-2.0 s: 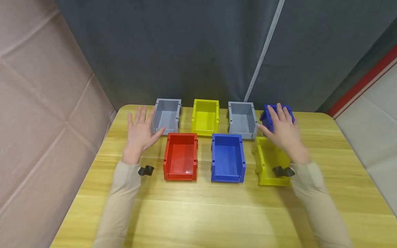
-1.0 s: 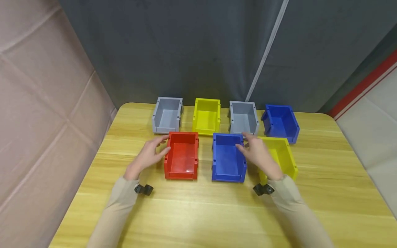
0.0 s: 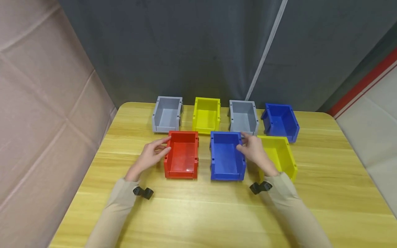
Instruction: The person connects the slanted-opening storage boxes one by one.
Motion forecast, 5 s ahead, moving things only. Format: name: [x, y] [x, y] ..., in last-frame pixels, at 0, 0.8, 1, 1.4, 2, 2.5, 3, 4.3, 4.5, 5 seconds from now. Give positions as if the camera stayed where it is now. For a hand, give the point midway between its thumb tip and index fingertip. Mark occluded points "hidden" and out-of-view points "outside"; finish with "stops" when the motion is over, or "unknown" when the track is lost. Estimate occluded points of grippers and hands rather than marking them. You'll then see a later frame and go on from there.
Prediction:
blue storage box: [228, 156] [220, 148] [218, 148] [218, 148] [217, 149] [216, 149] [216, 151] hidden hidden hidden
right hand: [241, 139] [234, 129] [232, 129] [232, 129] [232, 131] [230, 132] [228, 132] unknown

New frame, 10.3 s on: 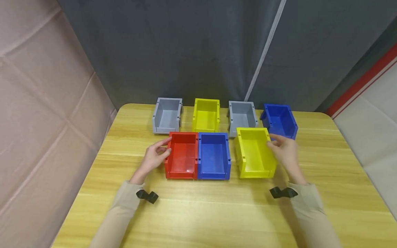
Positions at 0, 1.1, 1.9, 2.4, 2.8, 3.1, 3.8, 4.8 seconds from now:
yellow storage box: [256, 152] [249, 151] [250, 151] [249, 151] [248, 151] hidden hidden [246, 154]
right hand: [271, 139] [265, 137] [239, 136] [231, 139] [231, 139] unknown

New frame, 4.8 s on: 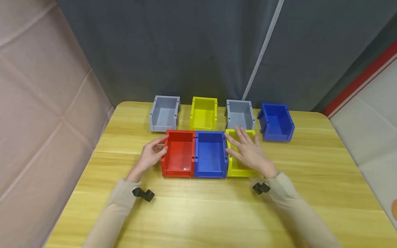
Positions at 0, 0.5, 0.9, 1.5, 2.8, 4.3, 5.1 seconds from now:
blue storage box: [276, 122] [276, 122] [276, 122] [276, 122] [275, 122] [281, 124] [281, 136]
right hand: [225, 142] [225, 144] [241, 129] [272, 117] [292, 116] [300, 120] [301, 131]

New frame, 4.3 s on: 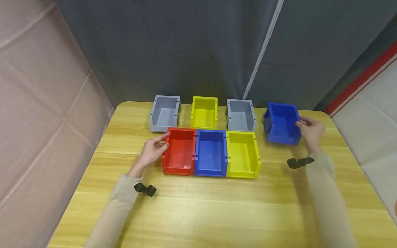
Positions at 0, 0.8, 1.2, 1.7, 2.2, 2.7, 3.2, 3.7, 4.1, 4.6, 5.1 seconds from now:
blue storage box: [282, 123] [282, 136] [281, 145] [281, 148] [279, 150] [278, 150] [277, 150] [276, 151] [275, 152] stops
right hand: [301, 119] [303, 130] [302, 139] [302, 142] [299, 146] [293, 137] [265, 137] unknown

